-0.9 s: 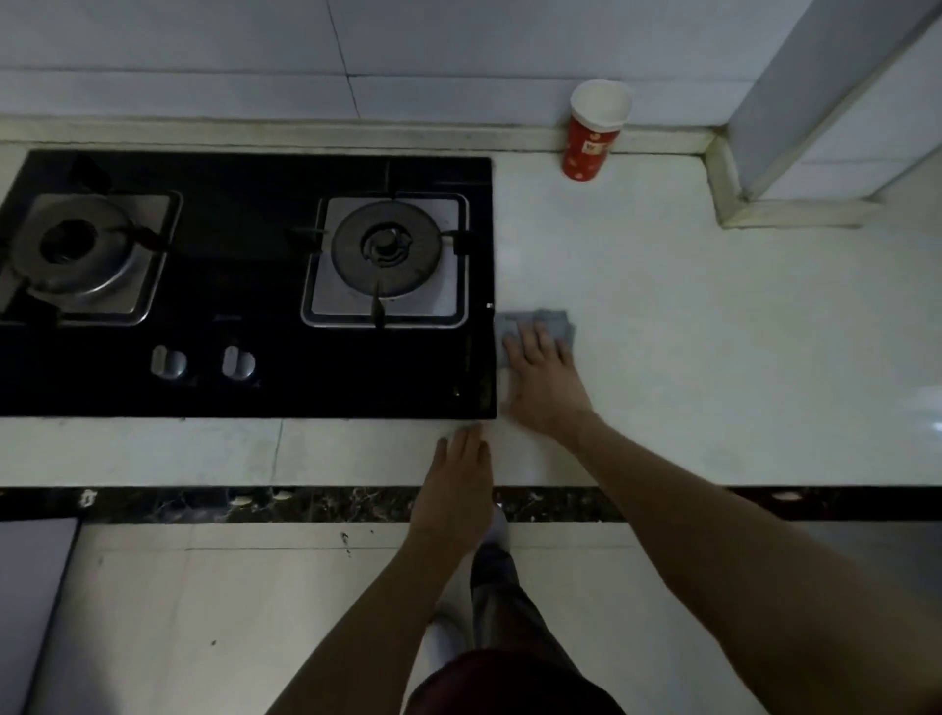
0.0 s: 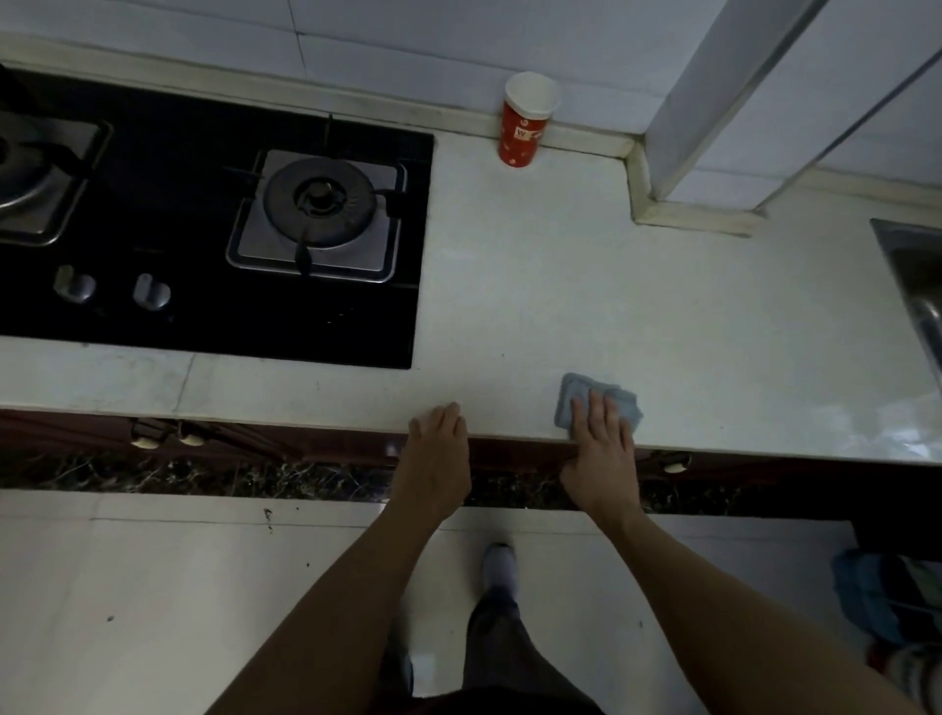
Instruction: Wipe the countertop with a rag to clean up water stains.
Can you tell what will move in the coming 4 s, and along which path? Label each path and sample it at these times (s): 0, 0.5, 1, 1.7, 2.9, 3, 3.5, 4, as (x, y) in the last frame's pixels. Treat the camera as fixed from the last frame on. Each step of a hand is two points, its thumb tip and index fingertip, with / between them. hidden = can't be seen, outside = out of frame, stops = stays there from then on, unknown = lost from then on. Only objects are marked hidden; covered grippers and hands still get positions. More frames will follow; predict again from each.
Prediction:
blue-gray folded rag: (596, 405) (506, 357) (742, 415) (658, 337) (845, 304) (875, 325) (822, 376) (553, 312)
left hand: (459, 452)/(458, 407) (474, 452)/(473, 422) (627, 454)/(625, 415) (635, 432)/(633, 399) (749, 387)/(732, 362) (765, 397)/(744, 372) (663, 405)/(646, 384) (626, 426)/(615, 392)
right hand: (573, 466)/(582, 400) (513, 403)/(489, 354) (728, 473)/(729, 410) (654, 373)/(645, 325) (834, 340)/(829, 296) (864, 362)/(861, 318) (774, 393)/(804, 364) (566, 348)/(534, 310)

